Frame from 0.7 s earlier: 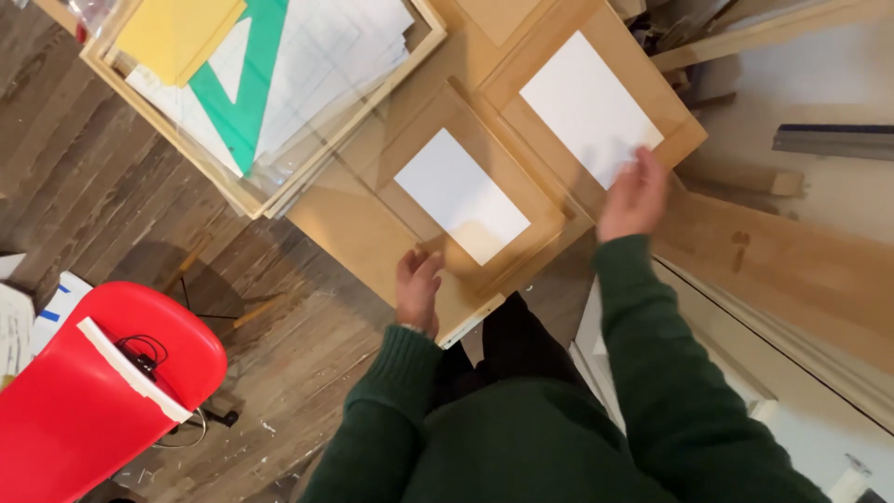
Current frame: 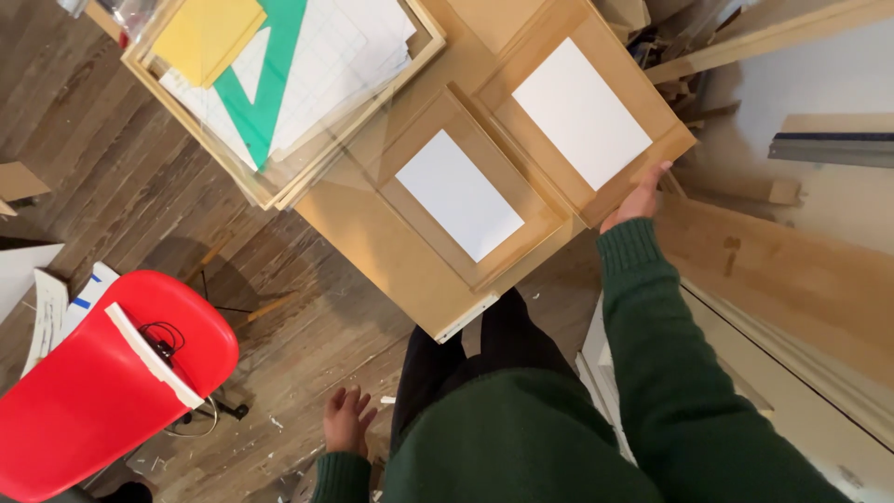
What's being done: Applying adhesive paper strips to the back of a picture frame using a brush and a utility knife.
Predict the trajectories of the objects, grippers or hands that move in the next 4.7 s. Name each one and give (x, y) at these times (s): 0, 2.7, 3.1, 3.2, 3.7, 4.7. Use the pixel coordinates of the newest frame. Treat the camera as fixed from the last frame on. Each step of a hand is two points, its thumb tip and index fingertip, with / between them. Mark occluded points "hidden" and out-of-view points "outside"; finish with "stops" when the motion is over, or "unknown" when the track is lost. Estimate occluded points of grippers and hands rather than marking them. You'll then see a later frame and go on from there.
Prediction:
left hand: (354, 389)/(345, 385) outside outside outside outside outside

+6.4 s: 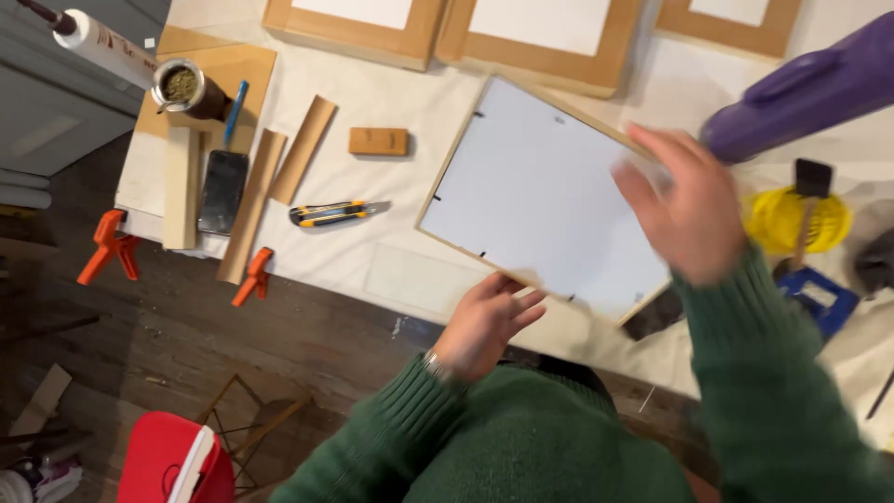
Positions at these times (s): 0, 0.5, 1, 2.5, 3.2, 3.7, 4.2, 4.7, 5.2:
light wooden picture frame with cat drawing and white back: (552, 198) (512, 212) stops
long brown paper strip: (253, 205) (253, 205) (253, 205) (253, 205) (253, 205) (252, 182) (410, 331) (451, 327) (475, 308)
left hand: (521, 306)/(531, 266) (500, 282)/(513, 278) (408, 273)/(393, 244) (404, 251)/(391, 214) (285, 260)/(274, 250) (223, 231)/(221, 230) (337, 311)/(348, 304) (386, 307)/(401, 301) (401, 286)/(406, 271)
right hand: (620, 177)/(638, 134) (526, 157)/(530, 152) (602, 300)/(622, 276) (576, 296)/(603, 261) (598, 302)/(605, 288) (453, 300)/(460, 288) (460, 316)/(457, 292) (528, 363)/(499, 323) (543, 321)/(556, 315)

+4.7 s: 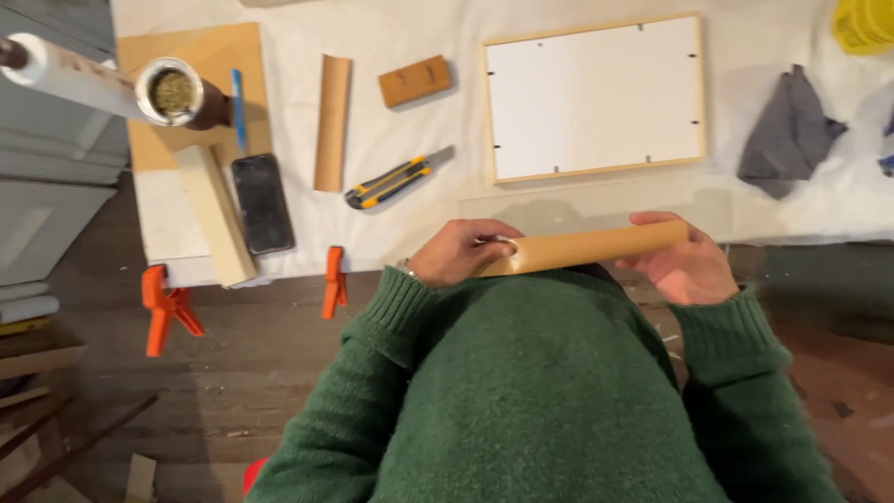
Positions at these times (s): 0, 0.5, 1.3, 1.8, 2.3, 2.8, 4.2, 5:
long brown paper strip: (584, 247) (585, 224) (578, 226) stops
black foam brush with wooden handle: outside outside outside outside outside (888, 107) (655, 222) (740, 247)
yellow and black utility knife: (397, 179) (397, 179) (397, 179) (397, 179) (397, 179) (418, 176) (464, 238) (445, 223)
left hand: (512, 249)/(521, 238) (505, 226)/(504, 209) (514, 215)/(501, 233) (553, 211)/(544, 230) (493, 218)/(490, 215) (403, 198)/(410, 162) (441, 257)/(461, 228) (436, 249)/(445, 210)
right hand: (704, 247)/(640, 221) (672, 208)/(682, 197) outside outside outside outside (660, 219)/(654, 216) (738, 235)/(754, 240)

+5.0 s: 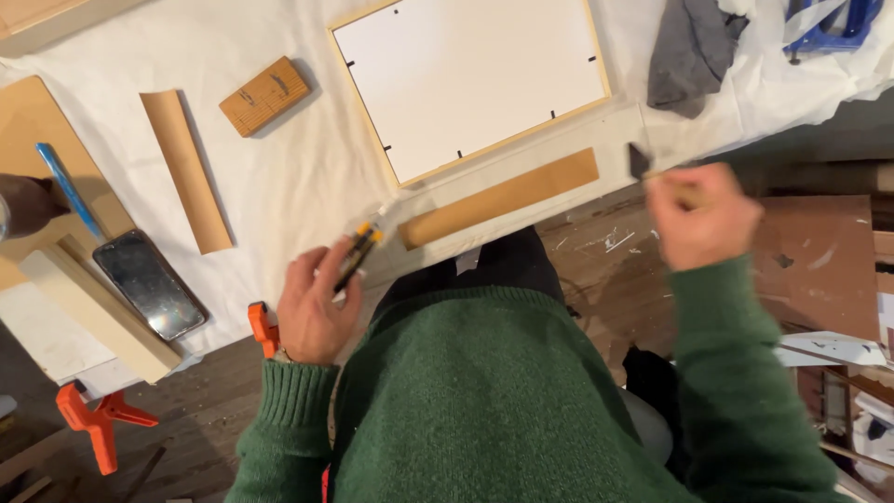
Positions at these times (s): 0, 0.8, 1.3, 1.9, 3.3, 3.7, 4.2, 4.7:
black foam brush with wooden handle: (662, 179) (389, 273) (377, 254) (587, 164) (851, 133) outside outside outside
yellow and black utility knife: (359, 249) (328, 191) (330, 186) (314, 189) (297, 190) (296, 201) stops
left hand: (357, 282)/(351, 241) (324, 230)/(304, 195) (324, 228)/(305, 195) (318, 232)/(298, 200) (311, 247)/(304, 208) (342, 294)/(361, 300) (378, 321)/(383, 324) (372, 301)/(360, 283)
right hand: (655, 178)/(672, 178) (389, 293)/(393, 285) (387, 277)/(382, 268) (588, 172)/(595, 170) (847, 137)/(862, 131) outside outside (640, 168)/(623, 170)

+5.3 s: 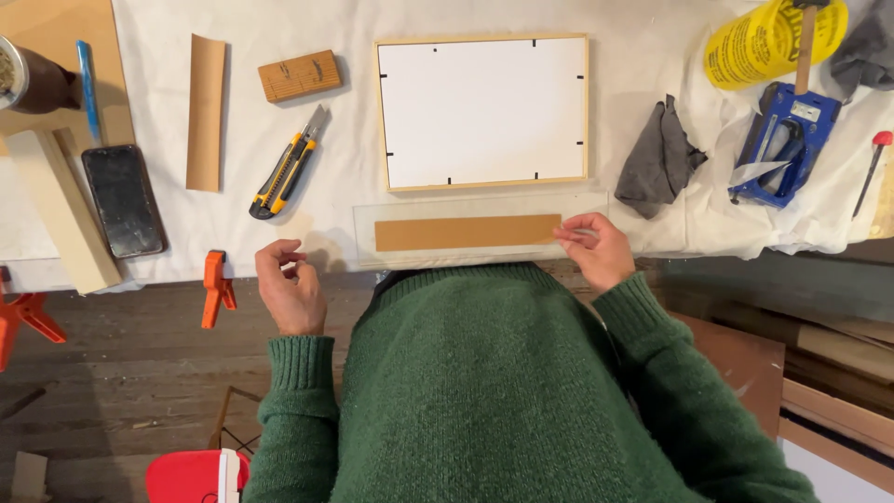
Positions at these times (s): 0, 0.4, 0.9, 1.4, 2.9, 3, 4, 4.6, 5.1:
long brown paper strip: (468, 232) (468, 232) (465, 233) (477, 186) (487, 164) stops
left hand: (298, 266)/(294, 246) (325, 266)/(323, 252) (352, 267)/(351, 254) (384, 228)/(375, 224) (391, 184)/(365, 174) (391, 185)/(365, 175) (384, 192)/(366, 178) (473, 234)/(430, 181) (472, 235)/(431, 180)
right hand: (566, 244)/(568, 228) (563, 253)/(556, 236) (564, 242)/(560, 237) (566, 160)/(568, 155) (575, 157)/(587, 143) (573, 157)/(587, 144) (570, 160)/(585, 150) stops

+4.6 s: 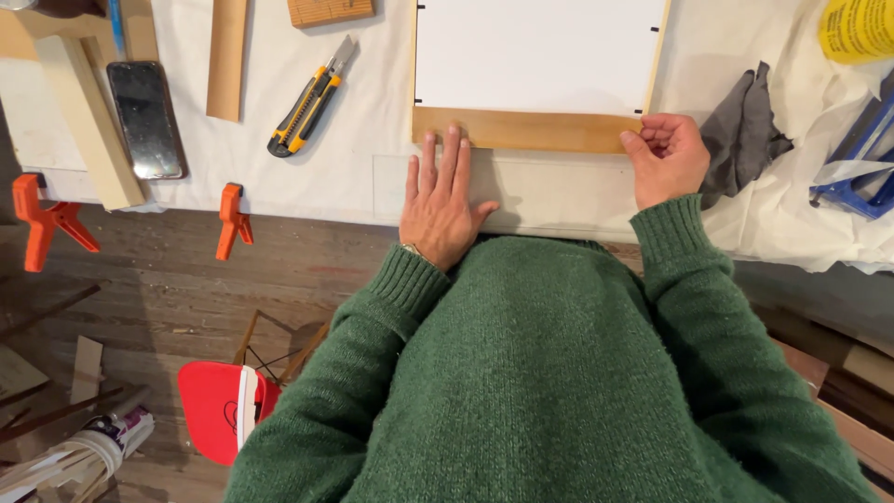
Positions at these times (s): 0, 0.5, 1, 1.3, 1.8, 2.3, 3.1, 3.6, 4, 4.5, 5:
long brown paper strip: (528, 131) (527, 133) (522, 133) (526, 128) (537, 116) (550, 117) (563, 118) stops
dark gray cloth rag: (743, 133) (743, 133) (743, 133) (743, 133) (743, 133) (743, 133) (743, 133) (743, 133) (743, 133) (777, 169) (600, 269)
left hand: (498, 203)/(459, 138) (497, 204)/(460, 138) (482, 195)/(439, 134) (478, 194)/(432, 135) (578, 215)/(556, 144) (585, 202)/(560, 134) (590, 212)/(573, 144) (670, 264)/(685, 209) (630, 223)/(634, 185) (755, 201)/(822, 108) (582, 260)/(599, 267)
right hand: (625, 135)/(646, 124) (627, 135)/(649, 125) (631, 133)/(652, 123) (631, 135)/(653, 124) (634, 133)/(655, 121) (636, 135)/(652, 123) (644, 136)/(659, 125) (771, 149)/(798, 141) (739, 124)/(817, 81) (796, 185)/(809, 161) (652, 274)/(601, 235)

